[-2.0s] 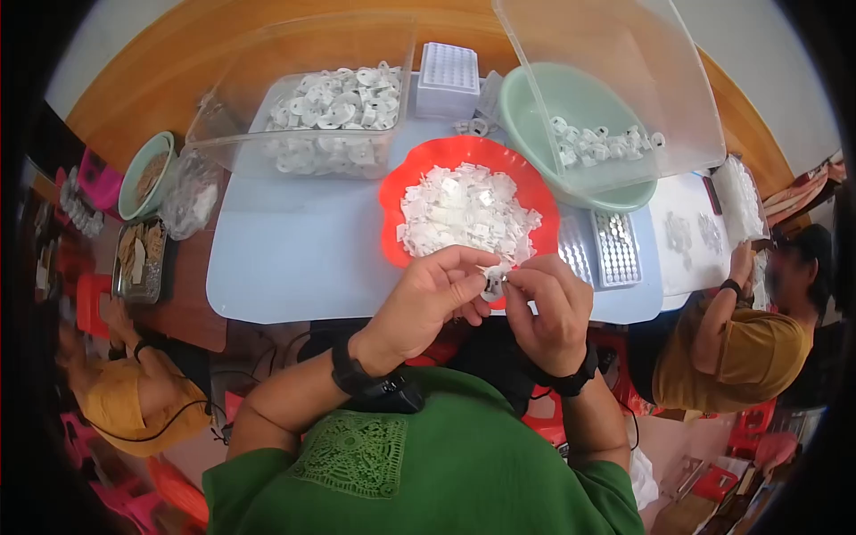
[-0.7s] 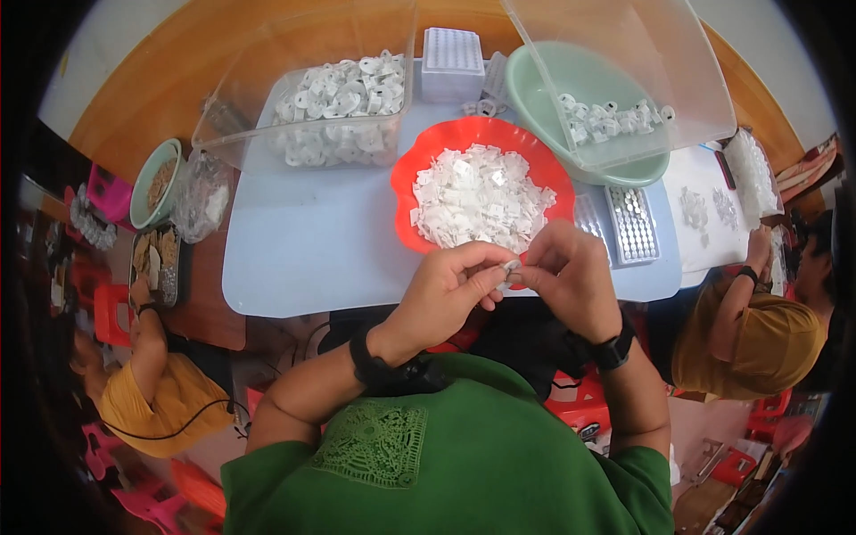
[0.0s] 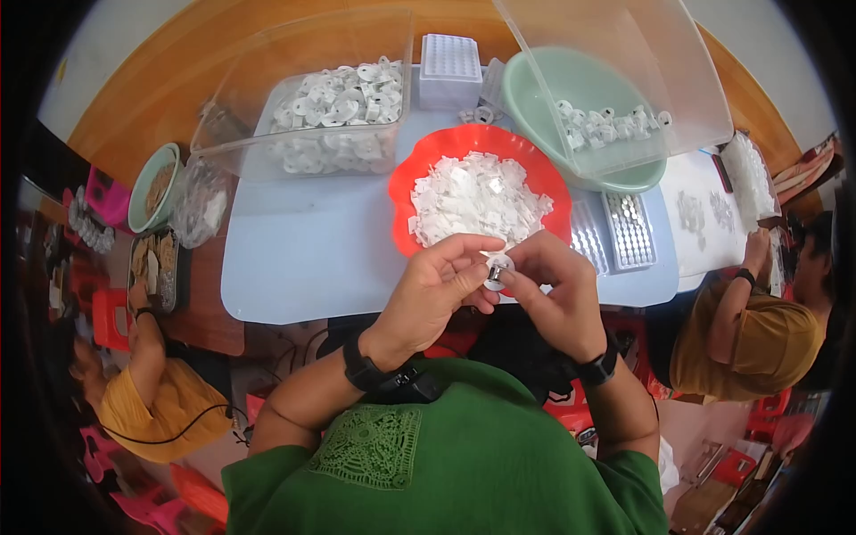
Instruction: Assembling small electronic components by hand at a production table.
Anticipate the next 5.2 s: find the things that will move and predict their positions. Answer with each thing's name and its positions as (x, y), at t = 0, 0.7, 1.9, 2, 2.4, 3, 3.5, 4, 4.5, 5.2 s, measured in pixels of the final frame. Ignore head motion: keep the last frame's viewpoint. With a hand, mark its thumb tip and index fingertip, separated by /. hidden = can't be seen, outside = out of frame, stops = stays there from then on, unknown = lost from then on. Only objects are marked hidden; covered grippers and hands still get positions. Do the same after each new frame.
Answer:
round white plastic light housing: (498, 270) (497, 289) (420, 230) (407, 223) (401, 224) (423, 239) (433, 239) (442, 241) (478, 274) (482, 278)
small white plastic cover: hidden hidden hidden hidden hidden hidden hidden (515, 211) (487, 268) (484, 277)
silver button battery: (496, 273) hidden (422, 232) (409, 224) (402, 225) (425, 240) (435, 240) (442, 242) hidden hidden
left hand: (484, 266)/(503, 255) (505, 312)/(515, 278) (404, 230)/(430, 214) (385, 222)/(414, 206) (378, 223)/(403, 208) (401, 236)/(424, 224) (411, 237)/(434, 222) (421, 237)/(446, 223) (455, 268)/(485, 252) (464, 276)/(488, 258)
right hand: (504, 280)/(511, 265) (517, 309)/(521, 283) (556, 245)/(562, 233) (557, 242)/(561, 233) (560, 213)/(557, 205) (528, 219)/(529, 214) (518, 223)/(516, 213) (521, 217)/(523, 210) (509, 275)/(495, 260) (503, 281)/(496, 273)

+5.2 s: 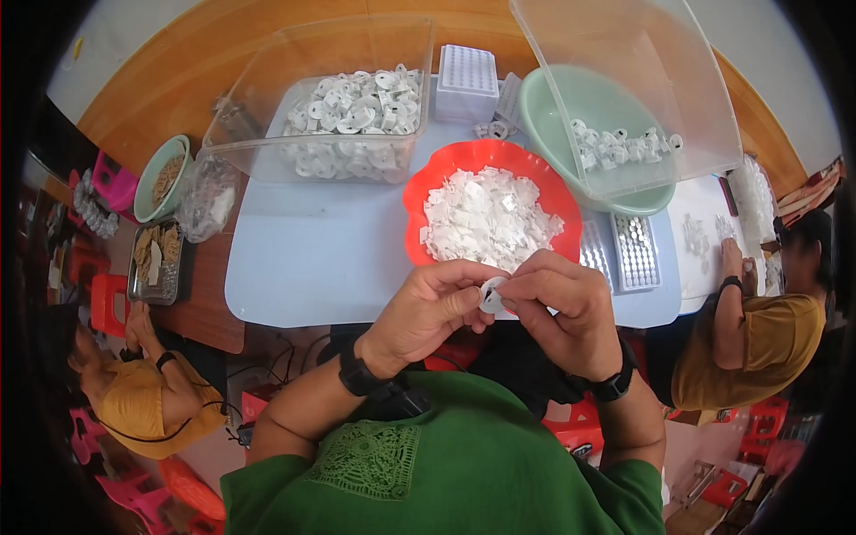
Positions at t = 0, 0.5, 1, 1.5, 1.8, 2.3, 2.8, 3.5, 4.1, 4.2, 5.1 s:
round white plastic light housing: (494, 296) (496, 287) (495, 290) (501, 285) (494, 282) (501, 275) (463, 261) hidden hidden hidden hidden
small white plastic cover: (496, 294) (498, 287) (497, 290) (502, 285) (503, 281) (503, 274) hidden hidden hidden hidden hidden
left hand: (476, 292)/(500, 275) (480, 285)/(502, 269) (482, 286)/(501, 272) (488, 286)/(504, 267) (486, 286)/(502, 267) (475, 259)/(502, 250) (451, 254)/(469, 246) (435, 257)/(454, 241) (435, 251)/(454, 240) (436, 251)/(455, 240) (506, 307)/(516, 261)
right hand: (515, 299)/(509, 291) (515, 294)/(512, 284) (513, 294)/(511, 288) (509, 289)/(518, 278) (502, 289)/(513, 287) (515, 273)/(518, 277) (510, 294)/(508, 291) (607, 174)/(600, 157) (605, 161)/(600, 160) (607, 160)/(602, 159) (518, 296)/(517, 286)

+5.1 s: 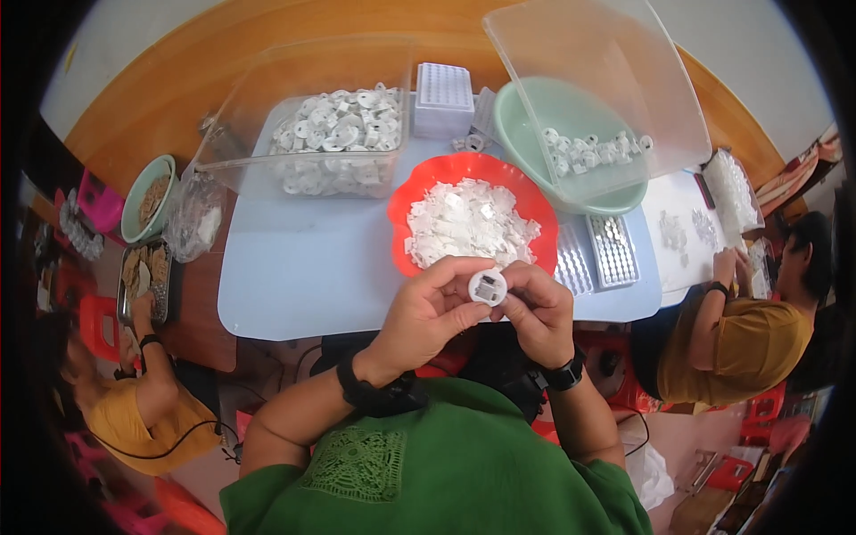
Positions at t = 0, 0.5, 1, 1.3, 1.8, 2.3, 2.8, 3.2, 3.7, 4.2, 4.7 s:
round white plastic light housing: (488, 288) (484, 281) (474, 290) (461, 279) (478, 272) (485, 287) (486, 296) (489, 297) (490, 304) (490, 298) (471, 286)
silver button battery: hidden hidden hidden hidden hidden (514, 287) (498, 293) (492, 299) (490, 303) (492, 300) hidden
left hand: (488, 306)/(494, 263) (478, 288)/(486, 267) (465, 284)/(481, 272) (449, 271)/(466, 262) (461, 273)/(478, 256) (473, 286)/(490, 266) (476, 298)/(490, 279) (478, 300)/(490, 281) (479, 306)/(493, 290) (481, 298)/(496, 281) (472, 289)/(478, 271)
right hand: (499, 296)/(497, 287) (503, 293)/(502, 282) (511, 288)/(509, 278) (631, 252)/(628, 243) (628, 244)/(629, 245) (521, 291)/(523, 289) (504, 298)/(509, 295) (500, 308)/(504, 303) (501, 306)/(504, 304) (503, 301)/(504, 289) (626, 268)/(626, 265)

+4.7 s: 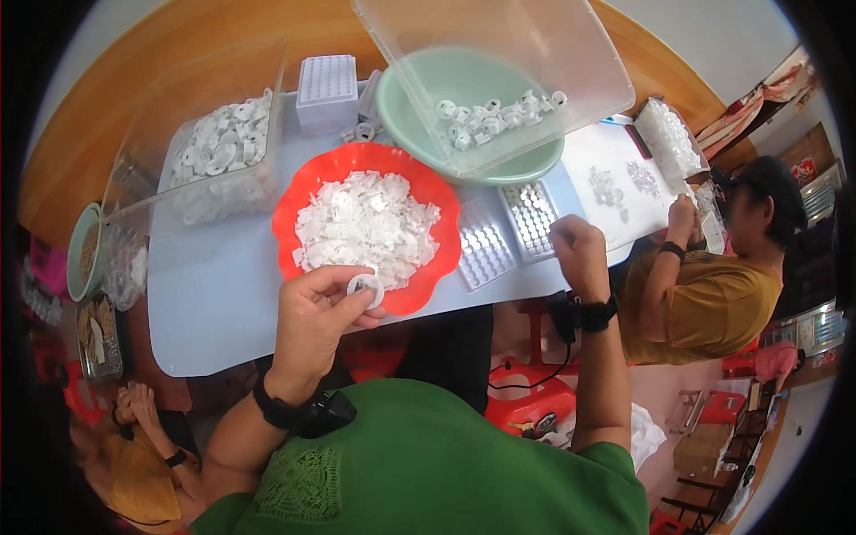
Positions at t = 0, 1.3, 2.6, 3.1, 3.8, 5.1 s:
round white plastic light housing: (365, 290) (391, 312) (396, 322) (397, 314) (387, 309) (396, 305)
silver button battery: hidden (405, 315) (400, 326) (398, 317) (387, 310) (396, 306)
left hand: (366, 293)/(371, 272) (386, 318)/(397, 290) (388, 331)/(403, 304) (393, 323)/(403, 295) (379, 318)/(391, 286) (385, 331)/(373, 269)
right hand: (552, 235)/(551, 231) (417, 322)/(417, 316) (415, 315)/(421, 305) (403, 319)/(403, 301) (397, 312)/(394, 299) (409, 309)/(411, 294)

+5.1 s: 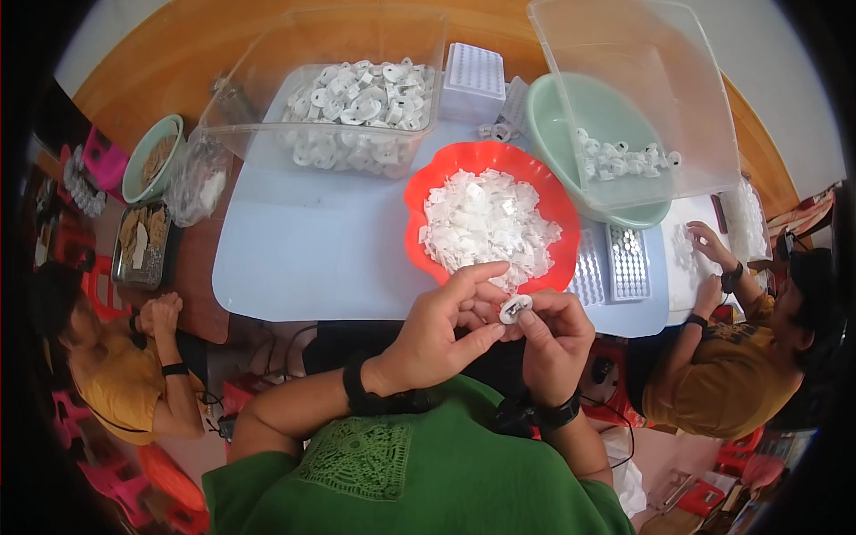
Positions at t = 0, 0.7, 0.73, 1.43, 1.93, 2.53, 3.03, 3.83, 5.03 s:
round white plastic light housing: (515, 309) (514, 317) (514, 313) (432, 180) (442, 228) (420, 241) (437, 249) (481, 284) (491, 285)
small white plastic cover: hidden hidden hidden hidden hidden hidden (503, 220) (489, 288) (494, 284)
left hand: (499, 331)/(506, 269) (509, 326)/(511, 306) (511, 326)/(512, 304) (416, 186)/(437, 175) (425, 237)/(441, 212) (406, 254)/(425, 216) (424, 258)/(446, 226) (462, 290)/(492, 263) (483, 295)/(503, 259)
right hand: (524, 316)/(530, 303) (532, 319)/(524, 308) (530, 316)/(523, 305) (562, 302)/(560, 292) (553, 276)/(551, 268) (491, 229)/(489, 215) (511, 228)/(506, 217) (503, 300)/(503, 289) (507, 285)/(510, 272)

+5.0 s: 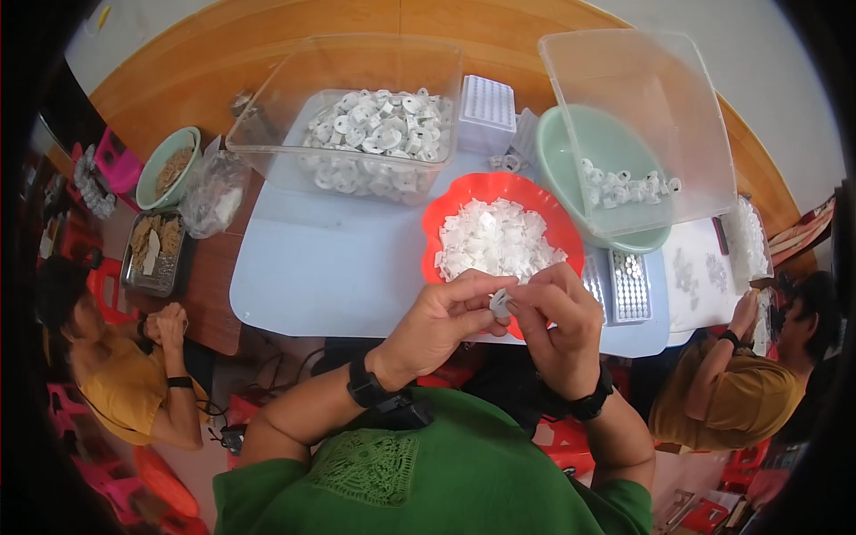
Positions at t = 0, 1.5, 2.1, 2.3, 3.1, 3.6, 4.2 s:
round white plastic light housing: (502, 305) (500, 312) (508, 304) (499, 310) (365, 90) hidden hidden
left hand: (494, 314)/(512, 281) (490, 313)/(504, 296) (470, 288)/(498, 283) (490, 311)/(502, 294) (359, 111)/(387, 111) (443, 285)/(463, 277) (495, 297)/(511, 275)
right hand: (516, 305)/(520, 292) (507, 322)/(510, 311) (524, 308)/(520, 298) (512, 317)/(510, 304) (582, 248)/(580, 235) (620, 201)/(612, 188) (598, 259)/(600, 242)

